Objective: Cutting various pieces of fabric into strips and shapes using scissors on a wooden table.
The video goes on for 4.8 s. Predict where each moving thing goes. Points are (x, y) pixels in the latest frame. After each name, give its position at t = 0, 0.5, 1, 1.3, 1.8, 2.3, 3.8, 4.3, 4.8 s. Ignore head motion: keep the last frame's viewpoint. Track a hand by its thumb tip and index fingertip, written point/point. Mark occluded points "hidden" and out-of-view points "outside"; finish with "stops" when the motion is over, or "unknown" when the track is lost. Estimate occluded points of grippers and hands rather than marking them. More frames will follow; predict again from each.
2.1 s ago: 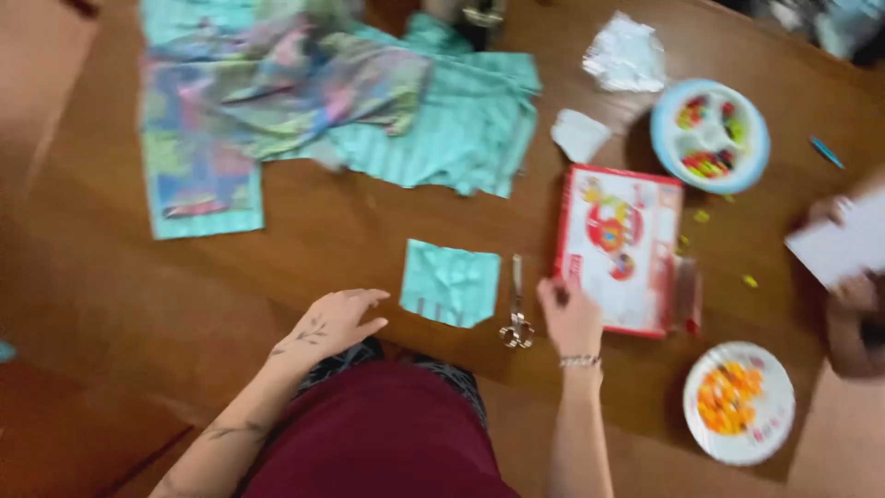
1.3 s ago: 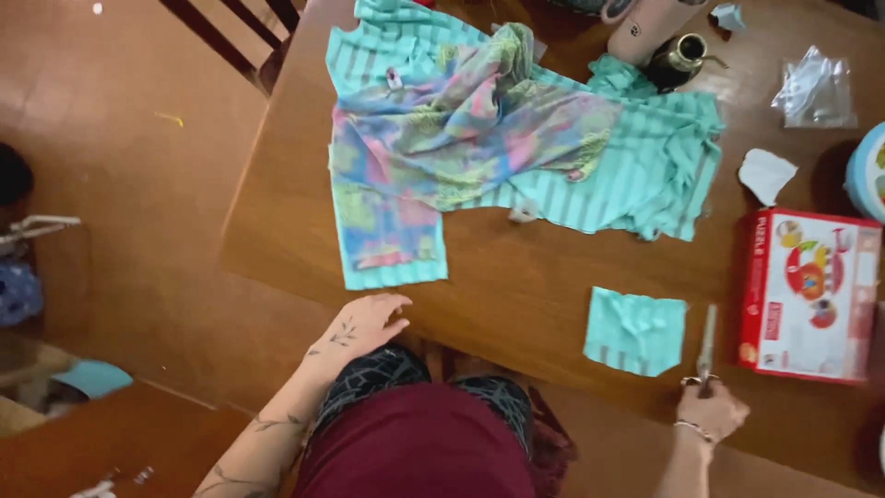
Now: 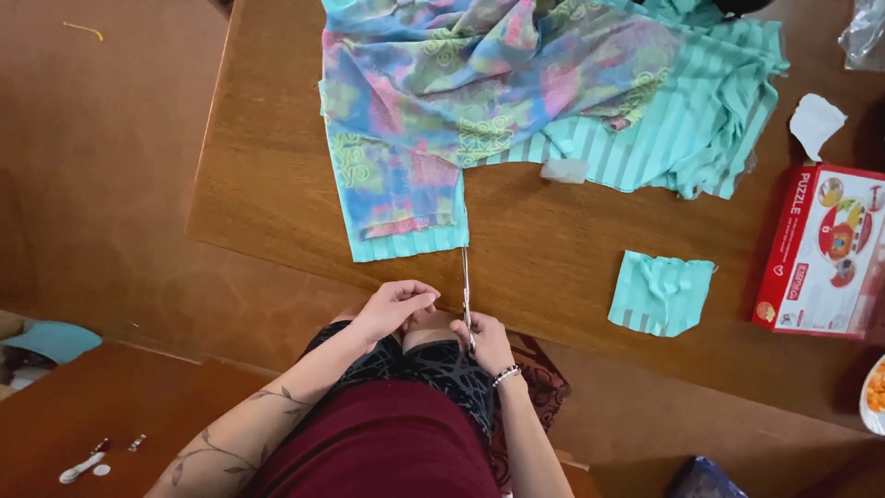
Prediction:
metal scissors: (466, 296) (470, 294) (474, 290) (475, 294) (475, 284) (477, 280) (478, 279) (477, 277) (476, 272)
left hand: (432, 298)/(438, 298) (436, 286)/(444, 285) (459, 241)/(471, 250) (462, 236)/(465, 244) (464, 237)/(461, 247) stops
right hand: (444, 320)/(460, 340) (449, 314)/(468, 335) (455, 313)/(475, 336) (456, 315)/(474, 336) (457, 307)/(474, 325) (457, 303)/(477, 322) (457, 303)/(478, 321) (453, 300)/(476, 323) (453, 290)/(473, 308)

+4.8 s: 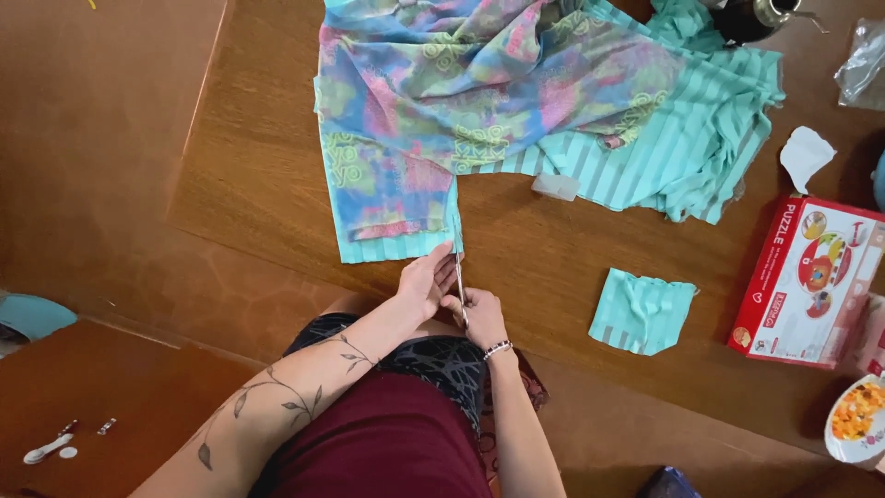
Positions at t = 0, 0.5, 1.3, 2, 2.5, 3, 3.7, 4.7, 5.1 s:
metal scissors: (460, 279) (462, 281) (462, 270) (459, 271) (459, 260) (455, 262) (456, 254) (454, 257) (455, 247)
right hand: (436, 296)/(455, 315) (436, 298)/(456, 320) (440, 287)/(458, 306) (434, 286)/(451, 309) (435, 277)/(451, 297) (432, 274)/(448, 300) (433, 263)/(447, 288) (430, 265)/(446, 293) (430, 259)/(446, 281)

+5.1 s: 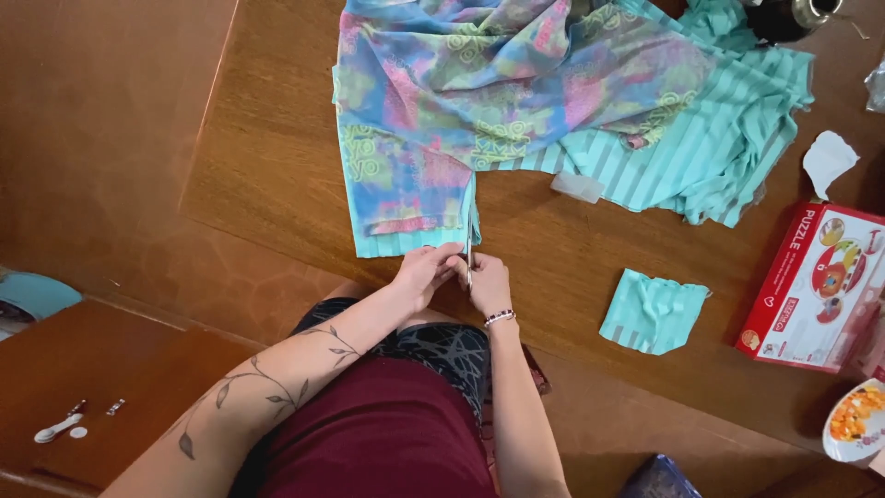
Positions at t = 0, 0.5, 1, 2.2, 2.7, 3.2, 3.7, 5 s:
metal scissors: (470, 246) (470, 246) (468, 246) (468, 239) (468, 236) (465, 234) (464, 231) (467, 213)
left hand: (463, 248)/(444, 257) (465, 247)/(444, 254) (465, 246)/(446, 252) (455, 249)/(441, 253) (455, 249)/(442, 254) (443, 251)/(444, 252) (441, 251)/(445, 250) (447, 247)/(432, 261)
right hand: (445, 258)/(459, 280) (446, 254)/(458, 281) (445, 252)/(458, 281) (442, 252)/(459, 275) (445, 243)/(456, 269) (442, 243)/(453, 270) (441, 243)/(454, 271) (443, 222)/(454, 249)

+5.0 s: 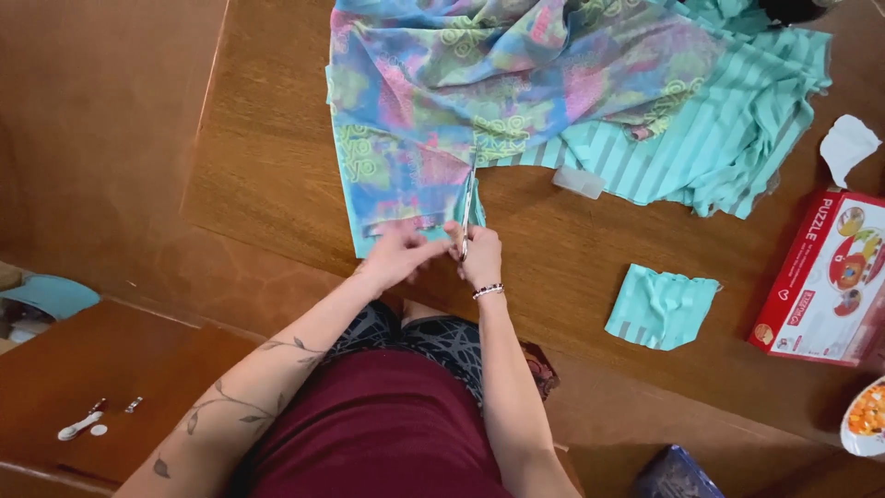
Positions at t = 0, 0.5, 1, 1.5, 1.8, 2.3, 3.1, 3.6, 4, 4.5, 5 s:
metal scissors: (467, 212) (477, 204) (475, 203) (474, 207) (473, 206) (470, 208) (489, 248) (536, 271) (513, 247) (527, 251) (544, 242)
multicolored tie-dye garment: (483, 80) (486, 78) (489, 74) (491, 67) (499, 57) (502, 56) (502, 56) (502, 56) (504, 57) (567, 38) (547, 30)
narrow turquoise fabric strip: (478, 212) (478, 212) (478, 212) (478, 212) (478, 212) (478, 212) (483, 217) (505, 236) (505, 236) (505, 236) (535, 243)
left hand: (446, 247)/(432, 262) (468, 214)/(458, 204) (467, 188)/(457, 185) (463, 143)/(453, 145) (477, 77)/(473, 82) (451, 172)/(451, 165) (430, 234)/(443, 210) (427, 266)/(441, 228) (425, 179)/(414, 157) outside (428, 186)/(433, 177)
right hand: (443, 221)/(455, 248) (454, 219)/(462, 249) (452, 217)/(461, 249) (449, 221)/(459, 249) (451, 221)/(448, 234) (441, 222)/(455, 250) (466, 270)/(470, 291) (504, 292)/(519, 309) (490, 282)/(515, 293) (501, 279)/(523, 286) (507, 274)/(516, 251)

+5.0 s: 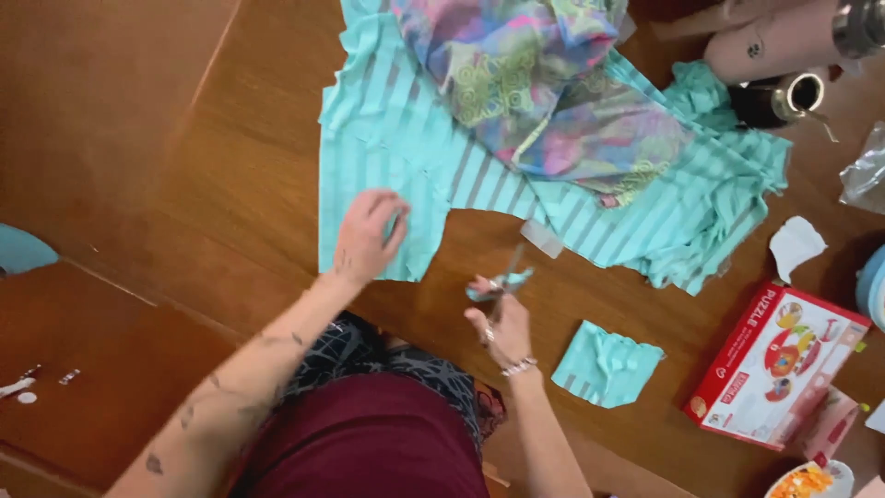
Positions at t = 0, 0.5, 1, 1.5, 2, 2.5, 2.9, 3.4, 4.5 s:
metal scissors: (503, 288) (479, 273) (467, 250) (463, 244) (463, 247) (462, 244) (455, 239) (458, 240) (456, 225)
narrow turquoise fabric strip: (498, 285) (556, 290) stops
left hand: (400, 215)/(406, 209) (398, 237)/(386, 200) (395, 244)/(380, 203) stops
right hand: (463, 312)/(477, 290) (467, 310)/(488, 316) (454, 287)/(479, 293) (450, 281)/(476, 287) (449, 280)/(477, 289) (449, 280)/(476, 290) (439, 270)/(466, 281) (443, 273)/(472, 286) (444, 262)/(475, 269)

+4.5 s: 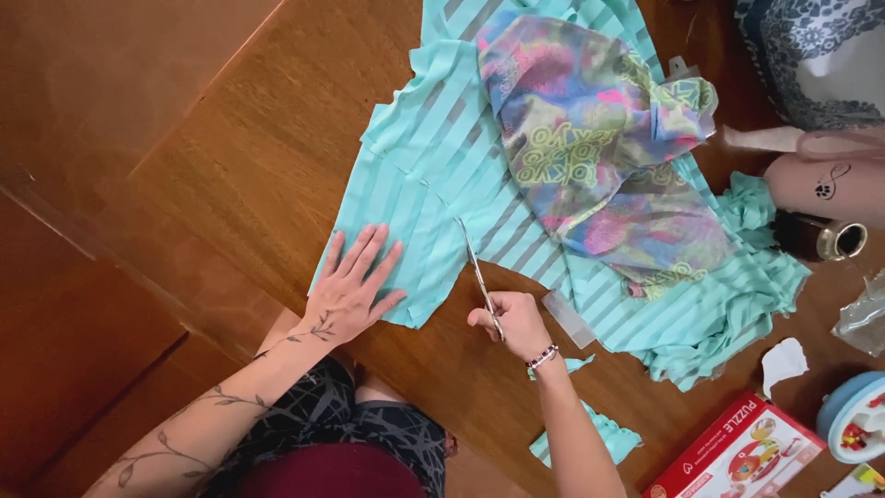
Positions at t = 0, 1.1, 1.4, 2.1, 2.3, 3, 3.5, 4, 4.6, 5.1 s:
metal scissors: (480, 278) (492, 259) (491, 253) (498, 256) (498, 256) (487, 248) (489, 249) (487, 248) (478, 242) (478, 238)
left hand: (408, 290)/(403, 244) (409, 287)/(404, 240) (412, 287)/(407, 240) (451, 323)/(463, 280) (451, 323)/(464, 279) (447, 321)/(462, 278) (449, 326)/(464, 282) stops
right hand: (460, 317)/(490, 331) (482, 299)/(519, 317) (488, 291)/(516, 304) (487, 294)/(527, 299) (488, 294)/(528, 297) (479, 290)/(517, 292) (480, 292)/(520, 295) (480, 286)/(520, 289) (472, 285)/(512, 286) (472, 277)/(520, 282)

